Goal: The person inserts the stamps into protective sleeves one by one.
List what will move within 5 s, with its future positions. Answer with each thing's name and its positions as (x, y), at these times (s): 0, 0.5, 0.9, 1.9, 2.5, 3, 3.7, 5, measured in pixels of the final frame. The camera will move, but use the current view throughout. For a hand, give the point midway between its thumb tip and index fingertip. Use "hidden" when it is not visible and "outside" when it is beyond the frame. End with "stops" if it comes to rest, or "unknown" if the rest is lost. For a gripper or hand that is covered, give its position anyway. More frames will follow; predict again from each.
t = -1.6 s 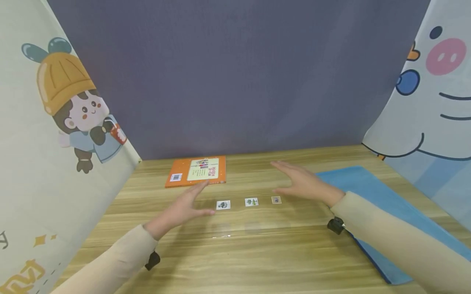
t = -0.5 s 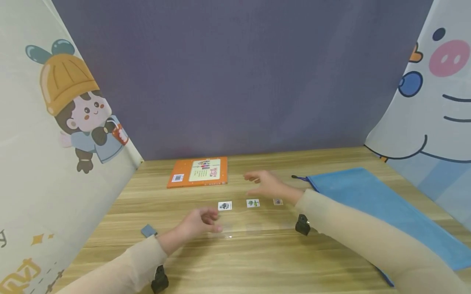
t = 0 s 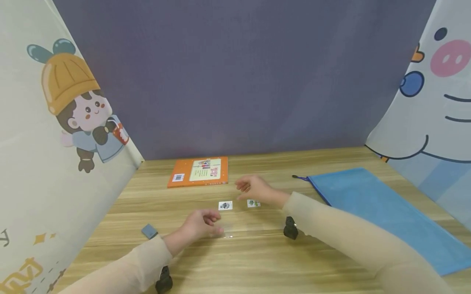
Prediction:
white stamp with dark picture: (225, 205) (225, 205) (225, 206) (224, 199) (234, 183) (252, 170) (263, 169) (261, 166)
clear plastic stamp sleeve: (226, 230) (226, 230) (226, 231) (224, 231) (225, 202) (234, 184) (246, 176) (248, 174)
left hand: (223, 228) (223, 230) (224, 231) (222, 227) (225, 199) (234, 182) (246, 175) (249, 170)
right hand: (238, 192) (230, 200) (228, 204) (228, 203) (238, 184) (255, 171) (267, 170) (264, 169)

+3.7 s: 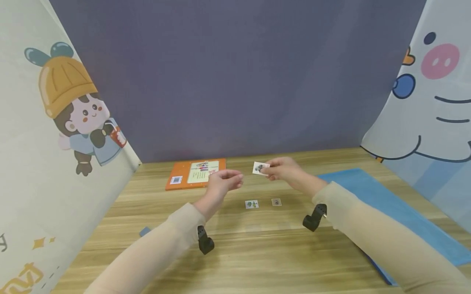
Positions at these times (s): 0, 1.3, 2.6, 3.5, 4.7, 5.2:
clear plastic stamp sleeve: (244, 176) (246, 175) (249, 173) stops

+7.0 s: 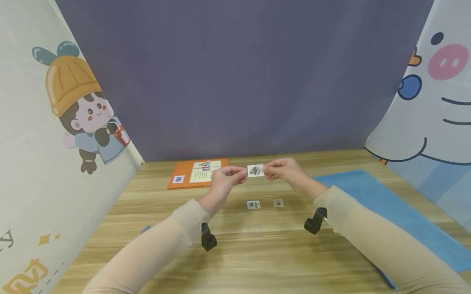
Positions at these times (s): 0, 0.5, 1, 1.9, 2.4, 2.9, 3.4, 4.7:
white stamp with dark picture: (255, 171) (255, 171) (254, 171) (246, 174) (238, 179) (230, 191) (227, 202) (223, 213)
clear plastic stamp sleeve: (255, 171) (255, 171) (254, 171) (246, 174) (238, 179) (230, 191) (227, 202) (223, 213)
left hand: (249, 172) (249, 172) (249, 172) (241, 173) (235, 181) (225, 192) (222, 205) (220, 216)
right hand: (266, 171) (265, 170) (264, 171) (256, 172) (247, 179) (238, 191) (234, 202) (232, 214)

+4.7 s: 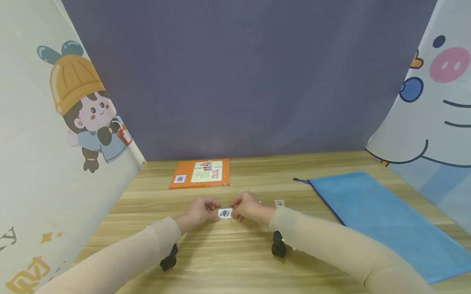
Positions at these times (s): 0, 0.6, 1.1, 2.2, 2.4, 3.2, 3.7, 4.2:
white stamp with green picture: (255, 205) (255, 205) (255, 205) (255, 203) (256, 203) (257, 190) (260, 176) (262, 165)
clear plastic stamp sleeve: (256, 229) (256, 229) (256, 229) (257, 229) (257, 230) (255, 210) (251, 189) (250, 176)
left hand: (221, 215) (229, 207) (247, 216) (258, 232) (258, 232) (255, 211) (251, 189) (251, 177)
right hand: (233, 213) (247, 199) (255, 199) (258, 205) (259, 206) (261, 191) (264, 176) (265, 168)

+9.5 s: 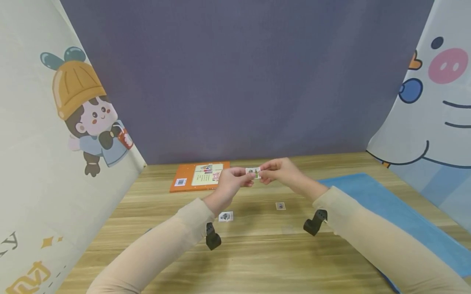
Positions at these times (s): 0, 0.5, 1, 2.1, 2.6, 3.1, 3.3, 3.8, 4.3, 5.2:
white stamp with green picture: (253, 173) (255, 175) (257, 173) (256, 175) (254, 176) (255, 184) (254, 189) (254, 201) (253, 210) (253, 215)
clear plastic stamp sleeve: (253, 173) (255, 175) (257, 173) (256, 175) (254, 176) (255, 184) (254, 189) (254, 201) (253, 210) (253, 215)
left hand: (256, 176) (258, 178) (254, 174) (252, 175) (250, 176) (252, 184) (253, 191) (252, 204) (252, 215) (250, 219)
right hand: (261, 173) (263, 175) (266, 173) (265, 175) (264, 174) (262, 184) (262, 189) (261, 202) (260, 212) (260, 215)

